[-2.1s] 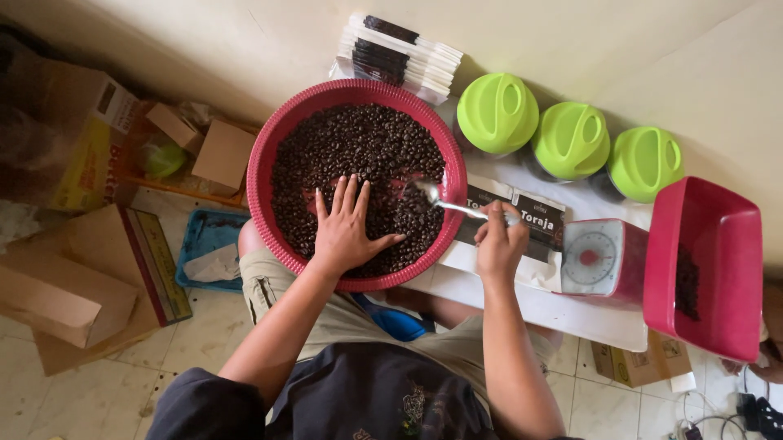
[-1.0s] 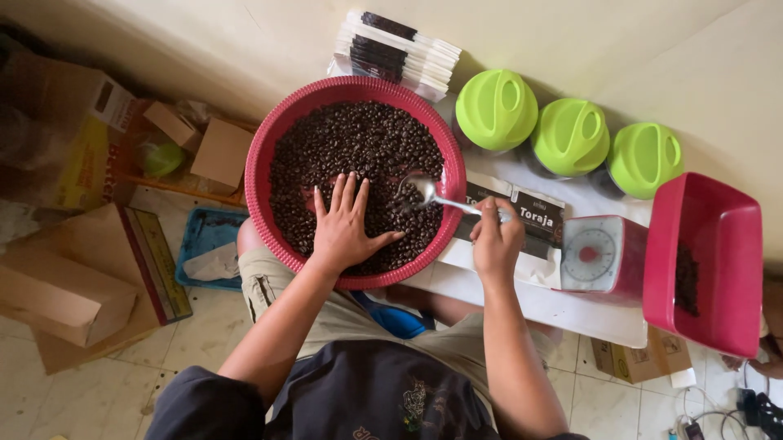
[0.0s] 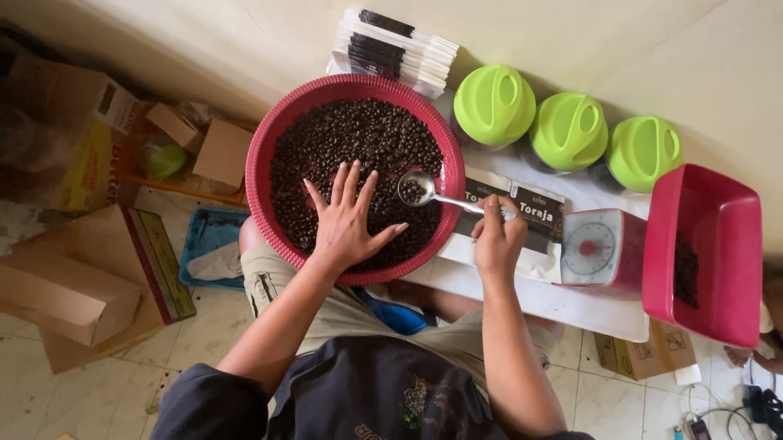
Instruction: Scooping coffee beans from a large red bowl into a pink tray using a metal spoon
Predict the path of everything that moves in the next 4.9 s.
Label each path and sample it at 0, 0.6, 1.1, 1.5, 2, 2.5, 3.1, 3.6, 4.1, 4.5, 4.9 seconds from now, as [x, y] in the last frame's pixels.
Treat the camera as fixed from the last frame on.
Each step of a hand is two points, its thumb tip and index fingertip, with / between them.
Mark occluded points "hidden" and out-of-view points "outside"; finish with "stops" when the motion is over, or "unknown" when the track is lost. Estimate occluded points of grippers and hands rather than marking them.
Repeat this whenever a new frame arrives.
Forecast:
metal spoon: [453, 202] [444, 206] [452, 207] [455, 208] [452, 210] [454, 210] [454, 212] [456, 213] [479, 216] [537, 224] [715, 291]
left hand: [403, 229]/[375, 172] [419, 247]/[408, 188] [422, 246]/[412, 182] [424, 246]/[414, 183] [429, 253]/[421, 192] [419, 243]/[406, 181] [423, 249]/[416, 188] [427, 248]/[417, 184] [422, 244]/[404, 188] [451, 259]/[442, 202] [459, 258]/[458, 208]
right hand: [494, 198]/[476, 207] [482, 202]/[465, 211] [486, 201]/[469, 210] [489, 203]/[471, 213] [486, 205]/[470, 214] [489, 206]/[473, 216] [489, 208]/[473, 218] [491, 209]/[475, 219] [518, 214]/[500, 222] [585, 234]/[566, 237] [759, 335]/[756, 337]

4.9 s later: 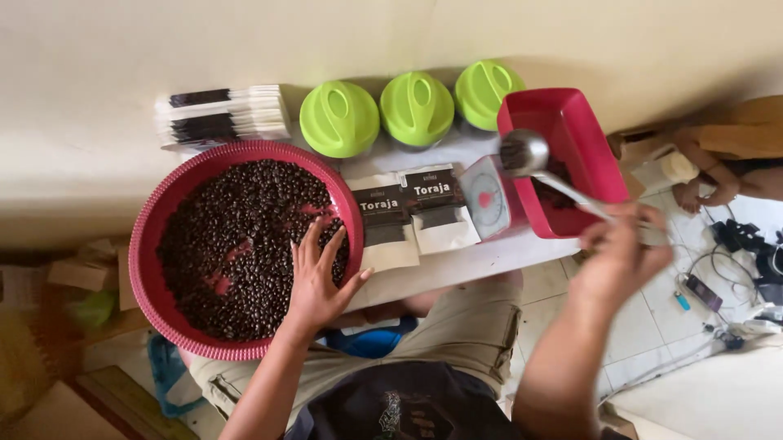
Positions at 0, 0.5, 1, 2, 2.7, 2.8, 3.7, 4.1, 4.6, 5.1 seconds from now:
metal spoon: [573, 194] [630, 196] [374, 217] [315, 254] [338, 225] [336, 229] [336, 227] stops
left hand: [368, 273]/[343, 229] [350, 267]/[327, 222] [314, 273]/[277, 248] [305, 295]/[250, 262] stops
right hand: [620, 214]/[618, 218] [675, 228]/[656, 226] [408, 225]/[395, 226] [338, 233]/[336, 246] [364, 207]/[359, 221] [361, 210]/[357, 224] [363, 207]/[356, 222] [363, 204]/[359, 218] [369, 209]/[363, 224] [371, 208]/[365, 223]

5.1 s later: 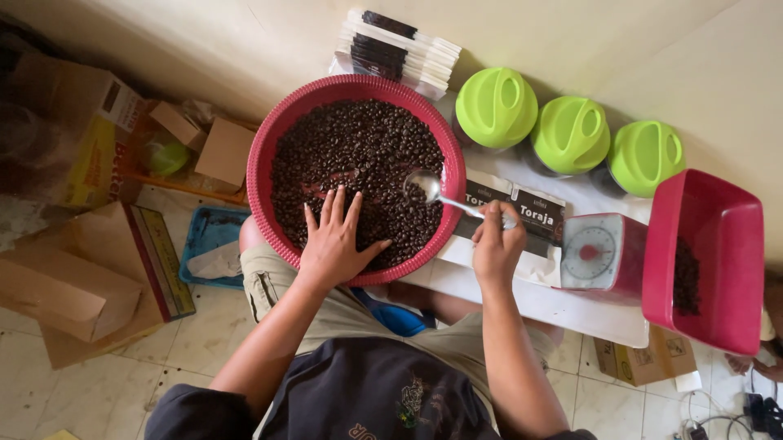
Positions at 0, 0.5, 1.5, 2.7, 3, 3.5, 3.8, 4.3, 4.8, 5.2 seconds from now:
metal spoon: [456, 204] [455, 206] [486, 218] [773, 307] outside [482, 200] [435, 221] [436, 223] [451, 213] [447, 213]
left hand: [389, 247]/[358, 195] [390, 246]/[358, 195] [390, 247]/[363, 201] [425, 243]/[417, 210] [422, 242]/[413, 212] [401, 257]/[371, 208] stops
right hand: [495, 205]/[479, 215] [496, 204]/[479, 215] [531, 218]/[515, 227] outside outside [495, 212]/[487, 211] [449, 226]/[442, 232] [470, 218]/[456, 227] [493, 208]/[475, 217] [484, 208]/[470, 217]

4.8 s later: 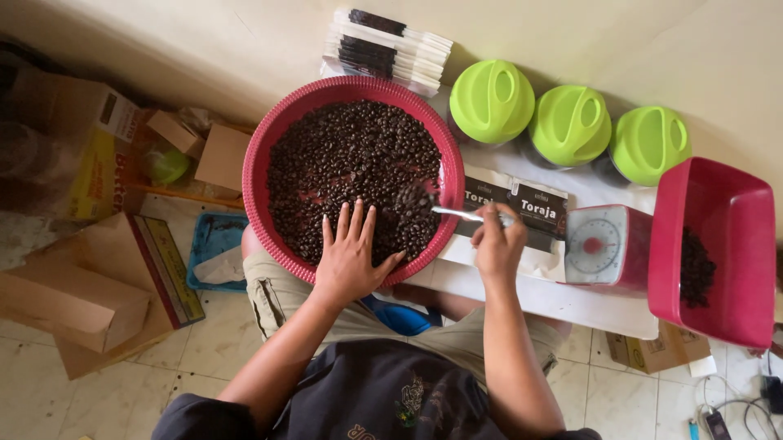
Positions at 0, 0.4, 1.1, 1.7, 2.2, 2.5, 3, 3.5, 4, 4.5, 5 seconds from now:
right hand: [492, 205]/[475, 214] [484, 206]/[470, 216] [491, 201]/[476, 211] [489, 198]/[475, 209] [495, 199]/[479, 210] [493, 203]/[477, 214] [499, 202]/[484, 212] [497, 207]/[482, 218] [494, 213]/[479, 224] [498, 217]/[481, 228] [503, 219]/[486, 229]

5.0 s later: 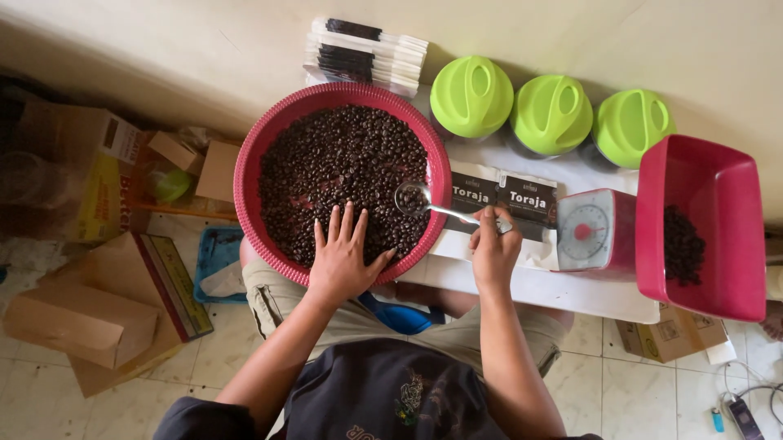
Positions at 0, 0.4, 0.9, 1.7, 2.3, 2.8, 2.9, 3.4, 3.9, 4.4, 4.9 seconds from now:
metal spoon: [448, 211] [443, 207] [447, 212] [609, 228] [773, 255] [618, 239] [490, 211] [401, 204] [404, 227] [439, 209] [433, 211]
left hand: [393, 254]/[364, 211] [393, 254]/[364, 212] [393, 254]/[364, 211] [401, 254]/[373, 209] [411, 255]/[393, 210] [411, 252]/[391, 209] [411, 252]/[389, 206] [392, 253]/[351, 201] stops
right hand: [487, 210]/[472, 220] [482, 208]/[466, 217] [490, 208]/[475, 218] [668, 248]/[663, 252] outside [638, 264]/[635, 260] [521, 240]/[515, 233] [418, 212]/[413, 217] [435, 213]/[423, 225] [472, 200]/[458, 212] [470, 203]/[456, 215]

